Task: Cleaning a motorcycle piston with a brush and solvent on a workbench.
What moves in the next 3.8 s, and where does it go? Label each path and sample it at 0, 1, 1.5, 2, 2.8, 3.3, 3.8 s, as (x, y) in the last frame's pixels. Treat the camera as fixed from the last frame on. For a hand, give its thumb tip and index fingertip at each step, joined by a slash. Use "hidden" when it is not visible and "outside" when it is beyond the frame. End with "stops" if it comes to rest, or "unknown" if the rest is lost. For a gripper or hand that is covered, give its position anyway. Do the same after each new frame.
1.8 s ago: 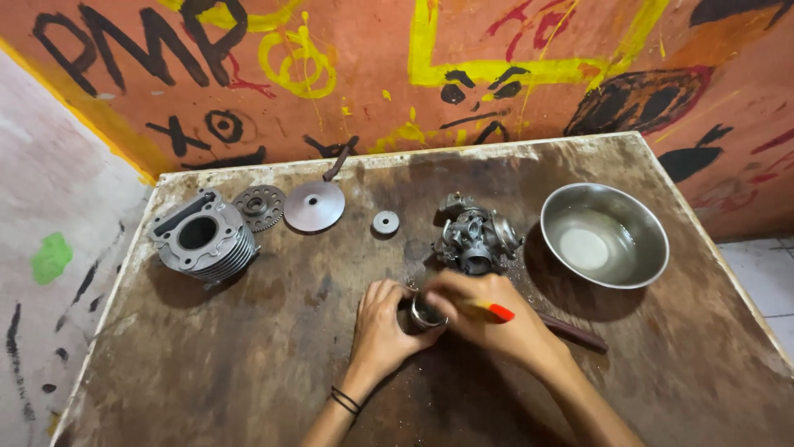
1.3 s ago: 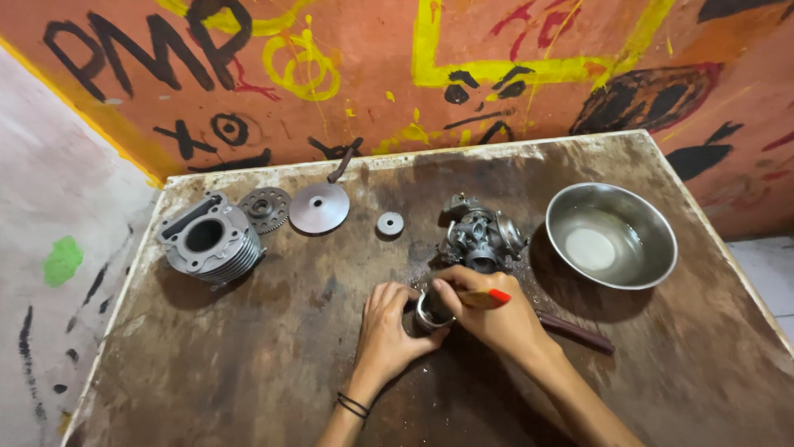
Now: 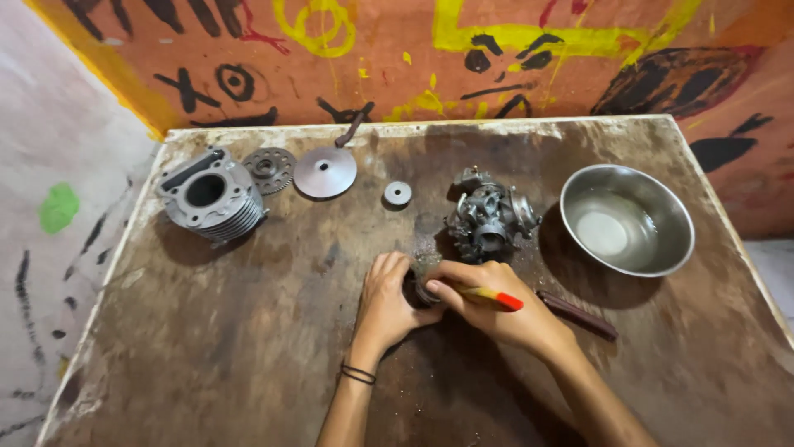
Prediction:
yellow paintbrush with red tip: (469, 291) (479, 275) (480, 272) (478, 269) (468, 286) (477, 282) (476, 275)
right hand: (433, 282)/(434, 278) (439, 268)/(437, 260) (443, 253)/(438, 246) (442, 252)/(440, 248) (433, 270)/(432, 264) (442, 271)/(442, 267) (441, 262)/(442, 253)

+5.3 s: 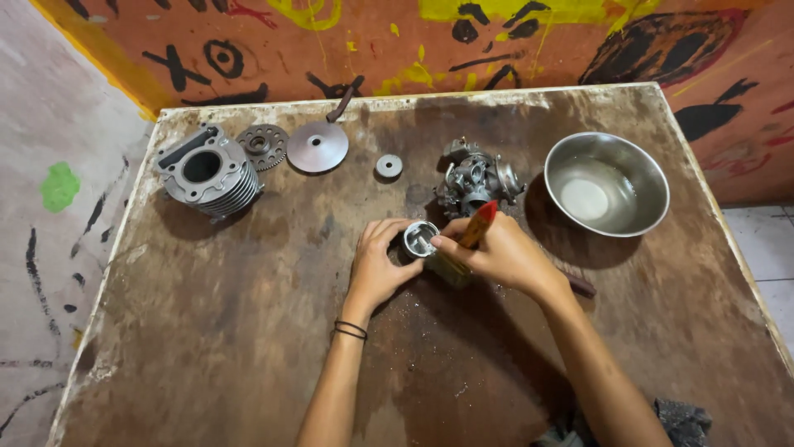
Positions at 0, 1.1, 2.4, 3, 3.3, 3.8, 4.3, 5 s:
right hand: (437, 240)/(445, 240) (425, 241)/(430, 238) (440, 235)/(441, 227) (435, 230)/(437, 225) (440, 221)/(443, 216) (438, 233)/(439, 228) (439, 230)/(446, 228) (438, 236)/(447, 237)

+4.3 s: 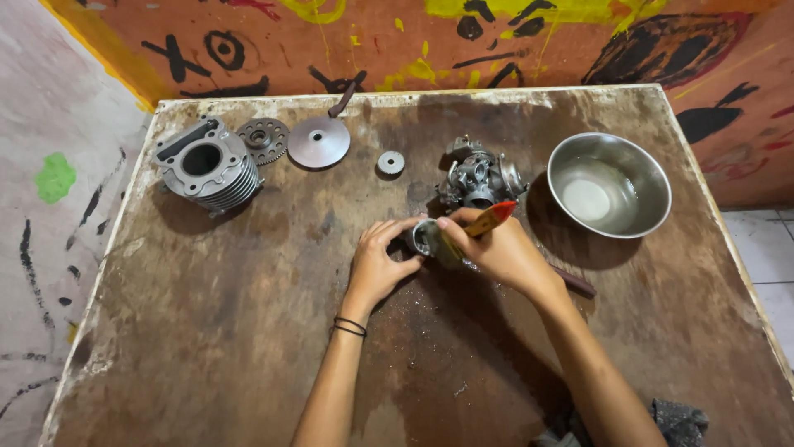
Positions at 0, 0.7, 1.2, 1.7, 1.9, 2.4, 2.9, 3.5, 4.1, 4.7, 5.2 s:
yellow paintbrush with red tip: (471, 231) (468, 241) (463, 234) (458, 235) (466, 227) (457, 241) (461, 233) (463, 237) stops
left hand: (421, 260)/(423, 219) (420, 261)/(422, 220) (414, 264)/(415, 222) (415, 262)/(417, 222) (418, 261)/(415, 222) (416, 262)/(409, 222) (418, 261)/(412, 222) (418, 260)/(416, 223) (416, 257)/(405, 225) stops
right hand: (440, 227)/(446, 225) (439, 233)/(448, 234) (430, 232)/(433, 231) (428, 228)/(431, 224) (436, 222)/(440, 218) (423, 231)/(426, 223) (430, 225)/(433, 218) (429, 232)/(434, 227) (427, 240)/(434, 236) (430, 244)/(432, 237) (433, 238)/(434, 230)

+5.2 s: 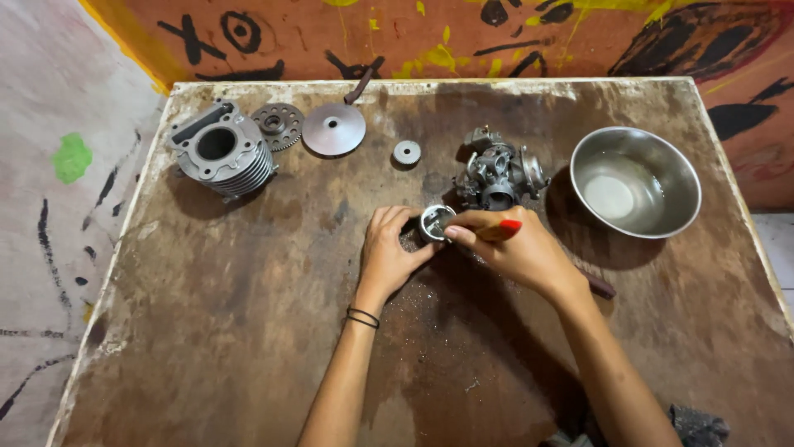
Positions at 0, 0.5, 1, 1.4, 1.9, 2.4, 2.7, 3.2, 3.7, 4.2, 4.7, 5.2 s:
left hand: (438, 244)/(424, 215) (442, 250)/(412, 229) (445, 250)/(433, 211) (443, 250)/(430, 212) (440, 249)/(428, 214) (440, 249)/(427, 214) (435, 253)/(432, 207) (442, 250)/(435, 209) stops

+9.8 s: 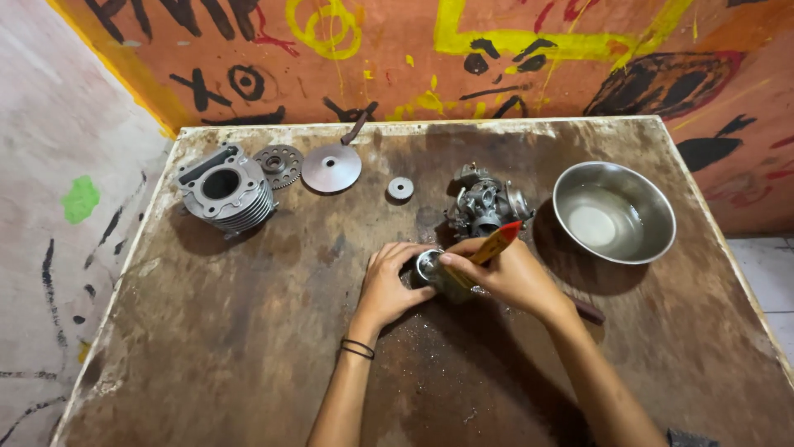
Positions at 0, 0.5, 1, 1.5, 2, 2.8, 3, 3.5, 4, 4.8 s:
metal piston: (428, 267) (423, 265) (423, 262) (418, 257) stops
yellow paintbrush with red tip: (479, 257) (479, 248) (474, 259) (470, 258) (467, 272) (457, 287) (464, 279) (462, 294) (460, 278) (465, 278)
left hand: (430, 294)/(430, 252) (431, 288)/(425, 246) (426, 291)/(427, 243) (425, 281)/(419, 230) (424, 276)/(421, 234) (428, 274)/(413, 239) (432, 278)/(417, 242) (432, 276)/(417, 237) (428, 275)/(402, 229) (433, 277)/(417, 242)
right hand: (445, 263)/(447, 259) (447, 251)/(450, 247) (440, 261)/(443, 254) (440, 249)/(442, 239) (442, 258)/(444, 254) (427, 272)/(424, 258) (434, 264)/(434, 249) (424, 273)/(423, 257) (427, 262)/(426, 246) (434, 262)/(432, 245)

